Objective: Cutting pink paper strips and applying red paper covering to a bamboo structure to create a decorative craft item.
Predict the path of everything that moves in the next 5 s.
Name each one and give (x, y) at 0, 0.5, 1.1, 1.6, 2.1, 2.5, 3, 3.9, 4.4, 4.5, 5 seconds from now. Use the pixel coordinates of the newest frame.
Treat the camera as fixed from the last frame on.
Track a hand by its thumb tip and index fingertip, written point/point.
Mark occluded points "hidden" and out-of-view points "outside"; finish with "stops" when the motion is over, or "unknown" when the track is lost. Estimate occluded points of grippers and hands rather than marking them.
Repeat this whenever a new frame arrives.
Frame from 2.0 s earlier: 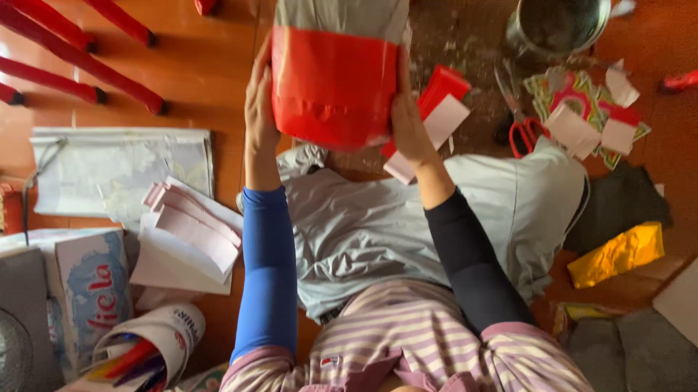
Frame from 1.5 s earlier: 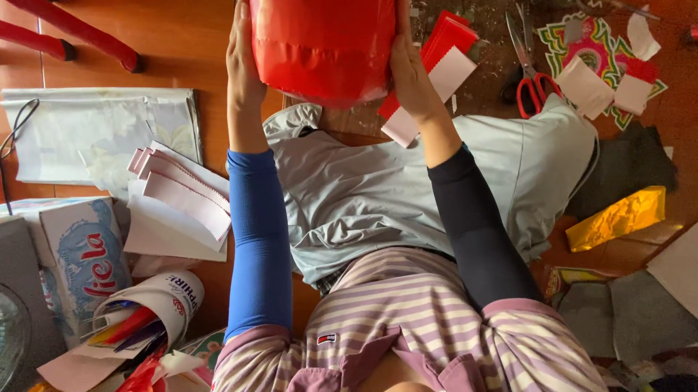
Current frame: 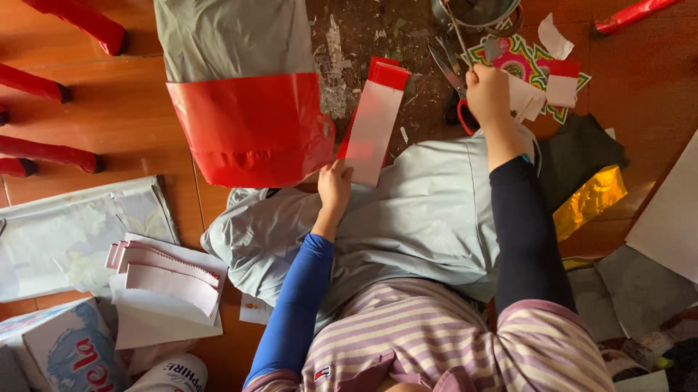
thin glue brush: (458, 37) (449, 68) (343, 117) (360, 200) (363, 140) (356, 117) (388, 78) (418, 53) (437, 38) stops
red paper strip with pale back: (372, 133) (345, 135) (345, 138) (349, 137) (343, 133) (345, 127) (345, 129) (345, 141) (330, 177) (332, 186) (204, 97)
left hand: (351, 169)/(343, 156) (349, 166)/(356, 155) (347, 166)/(358, 163) (347, 157)/(356, 151) (341, 156)/(355, 150) (341, 157)/(353, 152) (342, 159)/(353, 152) (333, 162)/(346, 157) (335, 180)/(334, 170) (332, 192)/(332, 179) (70, 78)/(83, 86)
right hand: (470, 71)/(474, 80) (469, 72)/(453, 77) (383, 135)/(372, 121) (404, 219)/(396, 209) (402, 165)/(392, 147) (370, 129)/(367, 120) (406, 88)/(402, 84) (361, 173)/(360, 173) (349, 171)/(340, 145) (350, 167)/(344, 143) (336, 40)/(329, 57)

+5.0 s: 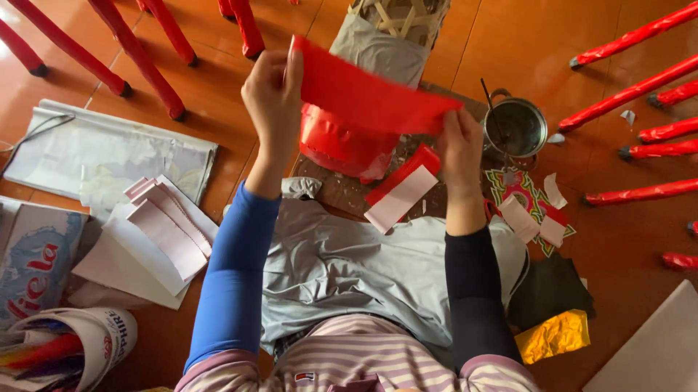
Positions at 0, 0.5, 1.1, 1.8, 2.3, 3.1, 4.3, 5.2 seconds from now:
thin glue brush: (508, 156) (508, 156) (508, 156) (508, 156) (508, 156) hidden (509, 146) (429, 182)
red paper strip with pale back: (373, 98) (371, 74) (367, 74) (367, 74) (370, 70) hidden (365, 102) (365, 102)
red paper strip with pale back: (401, 198) (401, 198) (401, 198) (401, 198) (401, 198) (419, 178) (410, 175) (405, 183)
left hand: (295, 51)/(294, 59) (307, 34)/(301, 55) (319, 50)/(313, 68) (303, 53)/(312, 51) (312, 68)/(327, 52) (365, 202)/(365, 198) (379, 207)/(383, 195) (390, 207)/(396, 204)
right hand: (447, 114)/(436, 123) (426, 90)/(417, 112) (419, 93)/(408, 89) (425, 95)/(416, 79) (424, 105)/(420, 84) (400, 188)/(398, 184) (504, 174)/(503, 163) (446, 203)/(447, 190)

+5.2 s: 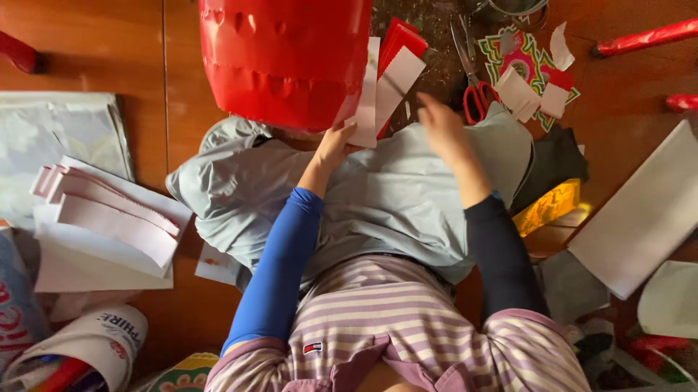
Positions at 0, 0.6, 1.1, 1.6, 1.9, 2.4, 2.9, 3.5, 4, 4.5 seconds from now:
thin glue brush: (397, 89) (385, 135) (386, 164) (384, 76) (370, 65) (453, 27) outside stops
red paper strip with pale back: (366, 96) (365, 110) (364, 105) (362, 90) (355, 94) (357, 91) (356, 88) (357, 85) (359, 74) (351, 73)
left hand: (354, 123)/(362, 116) (351, 126)/(359, 117) (349, 119)/(356, 113) (347, 120)/(359, 116) (343, 120)/(357, 117) (345, 117)/(356, 115) (343, 112)/(359, 113) (338, 109)/(351, 107) (365, 137)/(358, 110) (350, 118)/(353, 112)
right hand: (422, 109)/(421, 91) (412, 162)/(403, 145) (410, 195)/(402, 179) (401, 108)/(392, 90) (384, 102)/(376, 81) (449, 50)/(447, 62) (370, 141)/(366, 128) (363, 132)/(360, 131) (371, 112)/(369, 109) outside

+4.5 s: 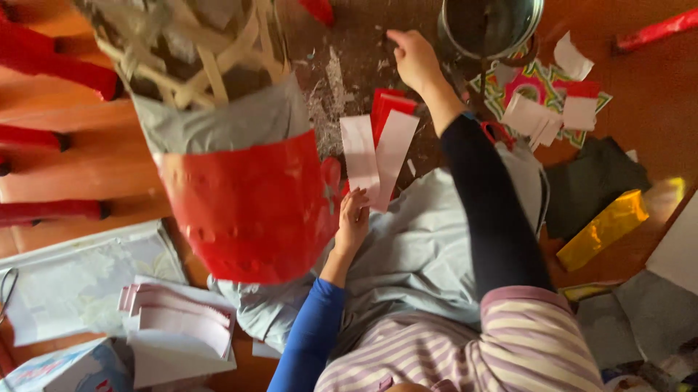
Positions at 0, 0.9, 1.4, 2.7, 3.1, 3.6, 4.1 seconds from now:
red paper strip with pale back: (360, 158) (353, 160) (368, 204) (222, 72) (226, 68) (215, 56) hidden
left hand: (367, 204)/(368, 199) (361, 206)/(359, 198) (353, 224)/(357, 219) (142, 54)/(173, 58) (157, 67)/(166, 40) (115, 93)/(133, 40) (140, 172)/(158, 156)
right hand: (398, 48)/(390, 30) (402, 73)/(392, 53) (376, 212)/(357, 186) (316, 59)/(302, 47) (324, 66)/(310, 50) (330, 60)/(307, 63) (360, 122)/(358, 107)

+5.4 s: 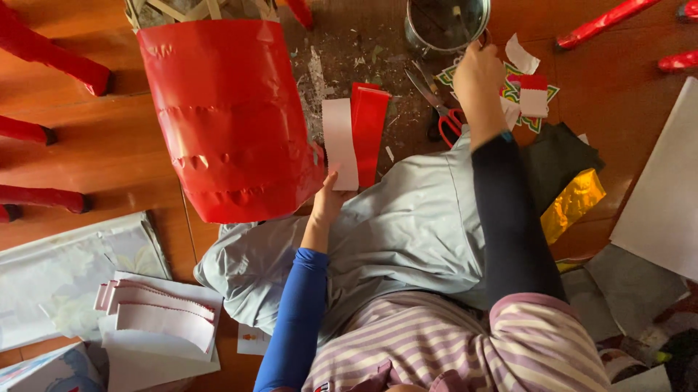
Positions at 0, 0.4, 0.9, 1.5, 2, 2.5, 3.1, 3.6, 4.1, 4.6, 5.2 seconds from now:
thin glue brush: (467, 33) (431, 56) (416, 85) (365, 143) (384, 210) (366, 134) (362, 122) (450, 53) (442, 39) stops
red paper strip with pale back: (340, 144) (348, 144) (339, 149) (337, 150) (340, 160) (336, 151) (338, 154) (329, 181) (307, 200) (305, 198) (306, 215)
left hand: (333, 172)/(344, 164) (344, 175)/(348, 165) (343, 176)/(348, 167) (344, 174)/(352, 169) (339, 168)/(349, 164) (340, 174)/(351, 167) (341, 176)/(351, 171) (333, 182)/(343, 180) (331, 187)/(339, 184) (321, 186)/(330, 186) (334, 206)/(331, 200)
right hand: (469, 66)/(480, 46) (445, 85)/(438, 88) (426, 104)/(414, 102) (393, 168)/(378, 154) (401, 234)/(394, 219) (388, 167)/(373, 145) (381, 157)/(372, 137) (437, 84)/(438, 64) (341, 218)/(335, 214) (336, 200)/(337, 197) (344, 193)/(332, 174)

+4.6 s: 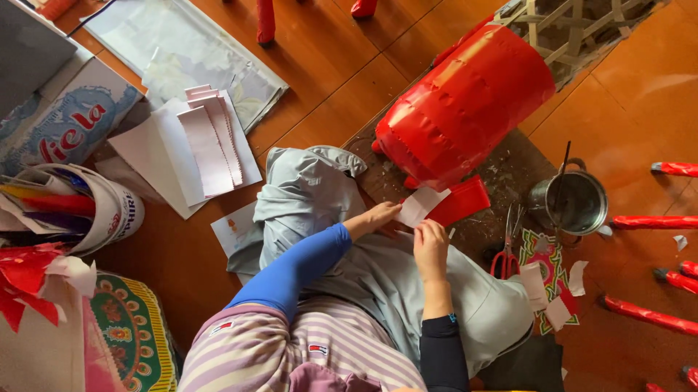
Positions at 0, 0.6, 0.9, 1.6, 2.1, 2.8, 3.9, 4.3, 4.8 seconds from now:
red paper strip with pale back: (421, 206) (429, 221) (429, 203) (509, 47) (486, 60) (492, 57) hidden hidden hidden
stack of red paper strips: (458, 203) (458, 203) (458, 203) (458, 203) (458, 203) (458, 203) (474, 180) (474, 179) (469, 209)
left hand: (401, 206)/(403, 213) (433, 232)/(437, 227) (431, 192)/(436, 192) outside (511, 1)/(518, 8) (497, 0)/(517, 7) (425, 191)/(419, 181) (437, 191)/(436, 183) (452, 215)/(460, 195)
right hand: (416, 227)/(418, 227) (431, 231)/(444, 213) (471, 221)/(476, 217) (606, 88)/(598, 79) (557, 93)/(543, 72) (555, 103)/(570, 79) (431, 209)/(449, 194) (430, 207)/(450, 190) (489, 206)/(494, 199)

